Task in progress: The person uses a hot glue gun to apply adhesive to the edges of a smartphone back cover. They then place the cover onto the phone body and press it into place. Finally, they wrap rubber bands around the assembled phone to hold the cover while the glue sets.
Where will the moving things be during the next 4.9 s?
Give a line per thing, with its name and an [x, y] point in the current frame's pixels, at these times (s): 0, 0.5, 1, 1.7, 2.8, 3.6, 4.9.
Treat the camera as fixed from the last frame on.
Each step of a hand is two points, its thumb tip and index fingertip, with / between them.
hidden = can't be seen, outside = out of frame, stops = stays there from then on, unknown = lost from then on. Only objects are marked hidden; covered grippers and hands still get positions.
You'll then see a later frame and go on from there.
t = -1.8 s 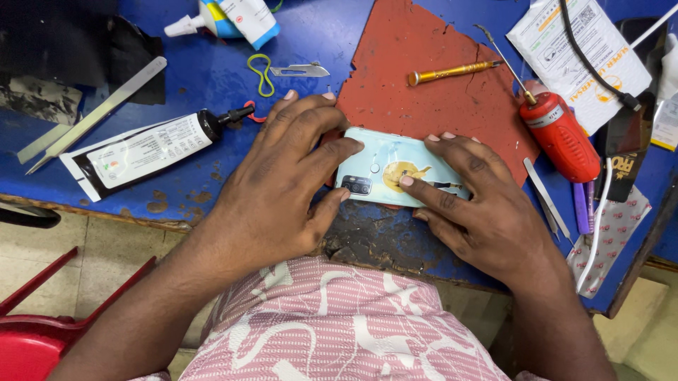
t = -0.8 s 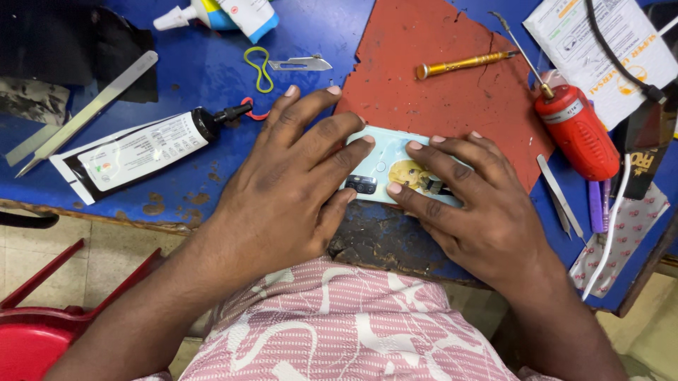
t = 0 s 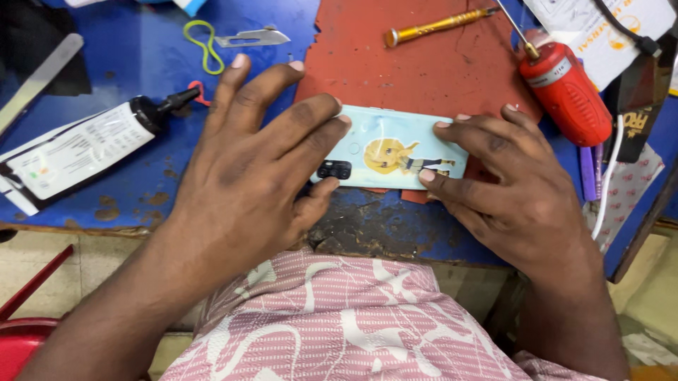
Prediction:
light blue smartphone with cartoon back cover: [390, 149] [391, 148] [394, 145] [398, 152] [438, 155] [428, 166] [420, 177]
left hand: [330, 188]/[339, 124] [367, 189]/[378, 125] [378, 187]/[395, 121] [387, 194]/[404, 131] [400, 163]/[410, 138] [418, 181]/[432, 132] [461, 177]/[482, 74]
right hand: [432, 197]/[428, 182] [432, 197]/[429, 177] [445, 193]/[444, 176] [450, 205]/[450, 180] [461, 188]/[481, 154] [461, 204]/[462, 172] [431, 226]/[481, 145]

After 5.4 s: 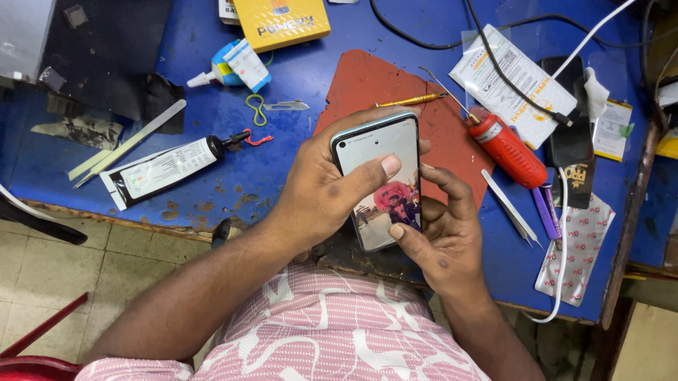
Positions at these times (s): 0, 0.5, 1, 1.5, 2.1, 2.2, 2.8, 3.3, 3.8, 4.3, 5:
light blue smartphone with cartoon back cover: [379, 182] [347, 184] [71, 223] [179, 203] [218, 201] [251, 200] [323, 230] [316, 241] [326, 242] [299, 167] [299, 150]
yellow-green rubber band: [256, 109] [256, 109] [256, 109] [254, 106] [296, 125] [325, 143] [382, 184] [480, 219] [392, 256] [334, 192] [314, 147]
left hand: [390, 165]/[401, 112] [354, 171]/[367, 120] [95, 209]/[95, 157] [197, 193]/[206, 141] [240, 197]/[255, 146] [267, 207]/[288, 164] [337, 246]/[369, 205] [354, 258]/[393, 219] [358, 257]/[378, 219] [326, 168]/[308, 116] [302, 192]/[261, 56]
right hand: [395, 229]/[425, 170] [369, 234]/[396, 171] [270, 127]/[264, 111] [262, 117]/[265, 100] [301, 125]/[310, 116] [322, 149]/[334, 141] [390, 192]/[401, 184] [463, 247]/[471, 203] [373, 310]/[397, 212] [320, 277]/[347, 229] [341, 226]/[343, 226]

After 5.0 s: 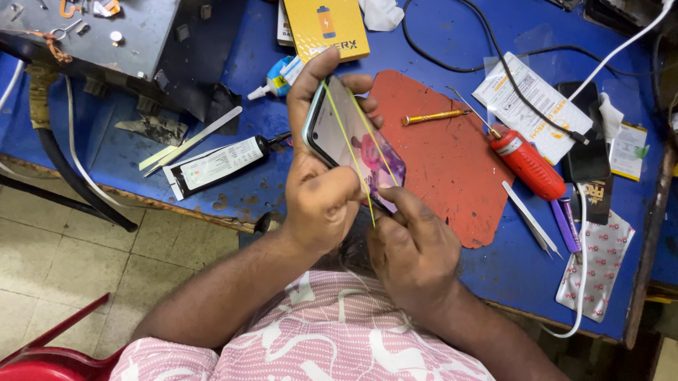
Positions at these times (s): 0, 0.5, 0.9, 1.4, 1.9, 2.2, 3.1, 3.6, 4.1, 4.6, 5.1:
light blue smartphone with cartoon back cover: [355, 143] [372, 154] [367, 172] [364, 174] [389, 180] [367, 158] [362, 172] [332, 144] [357, 142] [380, 160] [374, 166]
yellow-green rubber band: [358, 148] [433, 179] [427, 181] [426, 172] [415, 166] [393, 155] [419, 183] [438, 167] [375, 165] [384, 128] [377, 136]
left hand: [355, 179]/[331, 65] [386, 165]/[347, 81] [376, 155]/[388, 130] [383, 153]/[394, 135] [410, 177]/[394, 155] [384, 148]/[381, 91] [376, 161]/[374, 97] [339, 121]/[345, 79] [361, 121]/[348, 80] [390, 160]/[390, 100] [396, 169]/[411, 120]
right hand: [380, 218]/[384, 215] [417, 195]/[438, 197] [411, 207]/[433, 194] [425, 193]/[425, 171] [425, 190]/[422, 163] [384, 209]/[397, 192] [401, 215]/[429, 211] [513, 217]/[538, 224] [367, 229]/[381, 222] [415, 208]/[449, 207] [408, 209]/[437, 205]

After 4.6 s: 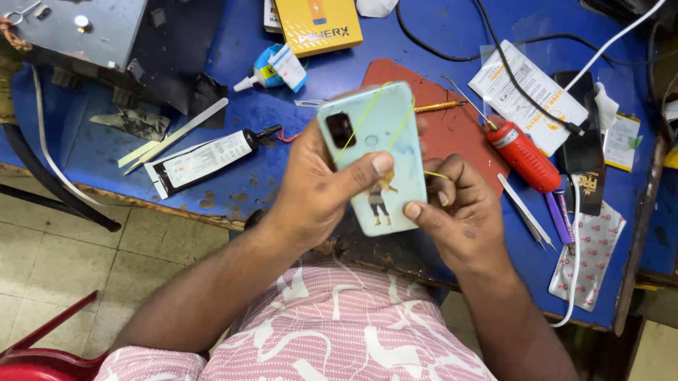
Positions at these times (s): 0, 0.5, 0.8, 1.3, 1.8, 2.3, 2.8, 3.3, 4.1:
light blue smartphone with cartoon back cover: [376, 157] [369, 163] [373, 177] [371, 176] [339, 156] [342, 138] [346, 145] [343, 144] [334, 136]
yellow-green rubber band: [379, 122] [372, 130] [386, 158] [378, 148] [407, 161] [344, 132] [382, 186] [379, 183] [364, 178]
left hand: [388, 157]/[387, 92] [394, 166]/[409, 114] [384, 174]/[399, 132] [383, 176]/[406, 122] [357, 155]/[374, 118] [366, 144]/[352, 94] [371, 159]/[395, 130] [367, 157]/[392, 131] [348, 132]/[377, 115]
right hand: [412, 205]/[446, 204] [404, 206]/[434, 202] [404, 213]/[433, 211] [401, 217]/[428, 203] [500, 188]/[521, 193] [366, 218]/[375, 211] [422, 197]/[441, 192] [446, 175]/[436, 180] [423, 187]/[427, 149]

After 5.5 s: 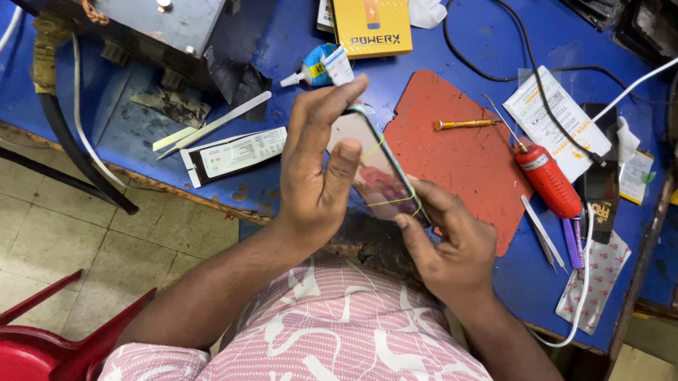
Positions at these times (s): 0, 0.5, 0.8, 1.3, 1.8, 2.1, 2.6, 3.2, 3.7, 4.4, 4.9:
light blue smartphone with cartoon back cover: [376, 166] [400, 157] [380, 167] [371, 298] [351, 247] [343, 234] [381, 204] [421, 227] [418, 232] [399, 192] [389, 185]
yellow-green rubber band: [383, 185] [408, 181] [389, 182] [348, 300] [327, 251] [319, 234] [367, 193] [404, 215] [409, 191] [394, 152] [384, 158]
red rubber band: [326, 138] [326, 138] [326, 138] [326, 138] [326, 138] [321, 130] [427, 178] [491, 195] [448, 211] [414, 165] [396, 174]
blue glue tube with white nozzle: [323, 67] [323, 67] [323, 67] [323, 67] [310, 38] [311, 46] stops
yellow PowerX battery box: [372, 25] [372, 25] [372, 25] [372, 25] [391, 16] [392, 31] stops
left hand: [361, 150]/[350, 91] [382, 159]/[363, 81] [357, 152]/[371, 104] [356, 304]/[398, 278] [354, 262]/[382, 227] [347, 250]/[377, 216] [387, 217]/[409, 185] [430, 240]/[451, 215] [433, 227]/[414, 182] [411, 234]/[421, 132] [381, 212]/[416, 111]
right hand: [403, 218]/[415, 181] [431, 213]/[429, 168] [412, 221]/[412, 179] [353, 148]/[355, 128] [326, 80]/[317, 54] [323, 132]/[322, 116] [429, 184]/[439, 177] [507, 206]/[503, 185] [449, 221]/[455, 197] [436, 224]/[445, 215] [428, 247]/[443, 242]

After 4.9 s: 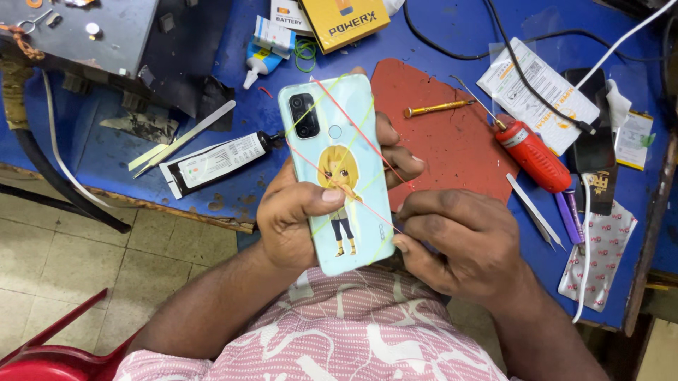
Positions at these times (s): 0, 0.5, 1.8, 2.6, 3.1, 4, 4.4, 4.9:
light blue smartphone with cartoon back cover: [339, 175] [335, 175] [363, 170] [351, 178] [356, 177] [428, 178] [513, 79] [481, 94]
yellow-green rubber band: [331, 148] [329, 147] [372, 126] [354, 199] [370, 223] [430, 202] [496, 131] [470, 128]
red rubber band: [358, 164] [356, 174] hidden [376, 209] [375, 212] [431, 175] [572, 11] [522, 46]
left hand: [327, 203]/[364, 96] [319, 207]/[359, 89] [386, 186]/[363, 103] [361, 176]/[382, 141] [345, 158]/[395, 141] [444, 186]/[468, 112] outside [466, 89]/[488, 2]
right hand: [394, 235]/[408, 227] [396, 256]/[425, 249] [339, 258]/[366, 237] [387, 256]/[415, 256] [391, 253]/[408, 251] [488, 222]/[421, 179] [580, 122]/[497, 71] [525, 126]/[467, 94]

